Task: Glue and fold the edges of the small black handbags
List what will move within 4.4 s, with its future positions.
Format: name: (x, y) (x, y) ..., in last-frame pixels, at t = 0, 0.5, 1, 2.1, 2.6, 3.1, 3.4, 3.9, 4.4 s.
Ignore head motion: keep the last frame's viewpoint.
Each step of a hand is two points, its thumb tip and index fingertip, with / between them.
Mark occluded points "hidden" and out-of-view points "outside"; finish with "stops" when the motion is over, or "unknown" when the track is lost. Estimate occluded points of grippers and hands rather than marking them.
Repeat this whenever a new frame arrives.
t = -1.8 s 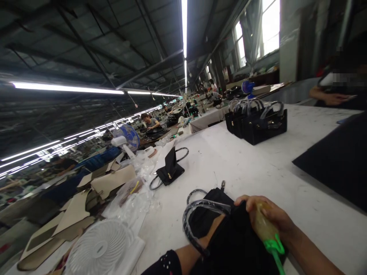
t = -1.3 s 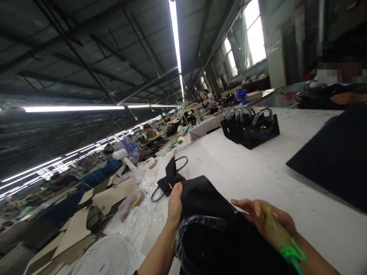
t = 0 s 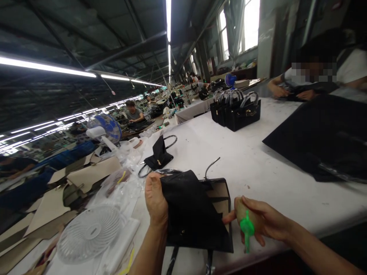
small black handbag with open sides: (195, 212) (195, 215) (197, 216) (201, 204) (197, 207) (194, 203) (190, 203) (190, 201) (193, 201)
glue bottle with green nozzle: (245, 218) (241, 221) (247, 241) (229, 228) (244, 216) (238, 207) (228, 210) (232, 200) (232, 190)
left hand: (154, 176)/(162, 179) (151, 181)/(160, 187) (154, 183)/(162, 194) (204, 218)/(203, 211) (189, 220)/(194, 212) unknown
right hand: (239, 197)/(232, 215) (236, 203)/(227, 215) (238, 215)/(230, 230) (222, 202)/(204, 215) (238, 194)/(225, 205) (233, 189)/(221, 197) (224, 190)/(208, 195) (227, 181)/(208, 184) (229, 173)/(212, 174)

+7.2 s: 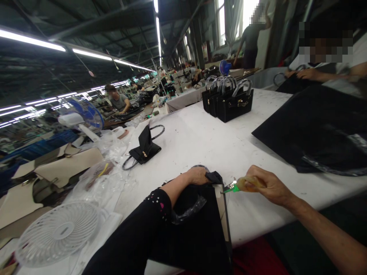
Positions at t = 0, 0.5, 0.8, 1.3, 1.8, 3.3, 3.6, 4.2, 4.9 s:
small black handbag with open sides: (196, 225) (195, 227) (196, 226) (196, 227) (196, 227) (194, 228) (194, 228) (194, 230) (198, 202)
glue bottle with green nozzle: (249, 184) (250, 183) (254, 194) (257, 200) (254, 195) (263, 225) (269, 245) (269, 250) (262, 227)
left hand: (212, 181)/(207, 185) (212, 181)/(206, 184) (213, 182)/(206, 184) (213, 182)/(205, 184) (213, 182)/(206, 184) (214, 183)/(207, 184) (215, 183)/(208, 184) (215, 185)/(209, 184) (209, 173)/(206, 173)
right hand: (246, 180)/(249, 184) (249, 182)/(250, 184) (253, 191)/(253, 192) (253, 196)/(254, 198) (253, 197)/(253, 197) (264, 231)/(262, 228) (269, 250)/(265, 248) (267, 246)/(268, 248) (260, 229)/(255, 228)

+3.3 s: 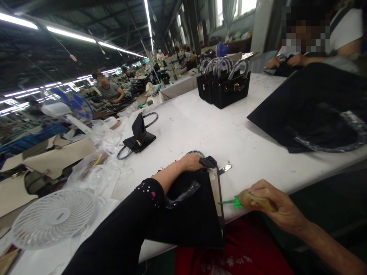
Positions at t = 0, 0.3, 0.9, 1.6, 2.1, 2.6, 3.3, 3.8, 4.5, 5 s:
small black handbag with open sides: (189, 208) (189, 207) (189, 209) (191, 182) (192, 182) (190, 186) (189, 187) (190, 187) (189, 190) (186, 205)
glue bottle with green nozzle: (253, 200) (257, 216) (257, 220) (252, 201) (252, 189) (251, 183) (251, 187) (252, 193) (252, 197) (253, 197)
left hand: (209, 166)/(202, 168) (209, 167)/(202, 168) (209, 168)/(204, 168) (202, 155)/(199, 155) (196, 165)/(201, 157) (195, 170)/(202, 161) (195, 171)/(200, 157) (194, 174)/(199, 157) (196, 179)/(198, 162) (186, 202)/(196, 178)
right hand: (253, 205)/(251, 202) (258, 220)/(254, 218) (256, 217)/(256, 219) (250, 203)/(246, 202) (248, 186)/(251, 190) (250, 184)/(249, 183) (250, 185)/(247, 184) (250, 191)/(247, 191) (251, 196)/(250, 195) (252, 200)/(249, 197)

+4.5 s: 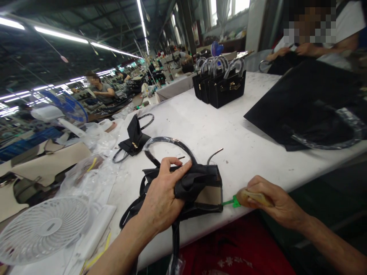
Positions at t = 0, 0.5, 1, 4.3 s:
small black handbag with open sides: (186, 195) (184, 211) (182, 219) (183, 220)
glue bottle with green nozzle: (251, 199) (252, 198) (253, 200) (259, 212)
left hand: (193, 183)/(195, 164) (184, 208)/(194, 182) (183, 217)/(195, 191) (190, 209)/(194, 202)
right hand: (250, 198)/(249, 197) (251, 202)/(248, 198) (254, 205)/(249, 201) (257, 205)/(260, 212)

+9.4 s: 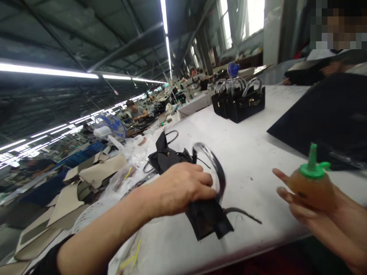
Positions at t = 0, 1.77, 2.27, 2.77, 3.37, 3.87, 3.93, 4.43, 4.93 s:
small black handbag with open sides: (198, 202) (196, 173) hidden hidden (187, 178) (198, 191) (200, 194) (216, 197) (221, 211)
glue bottle with green nozzle: (313, 187) hidden hidden (218, 164) (285, 178) (303, 193) (304, 195) (319, 204) (285, 192)
left hand: (207, 202)/(210, 203) (207, 178)/(202, 153) unknown

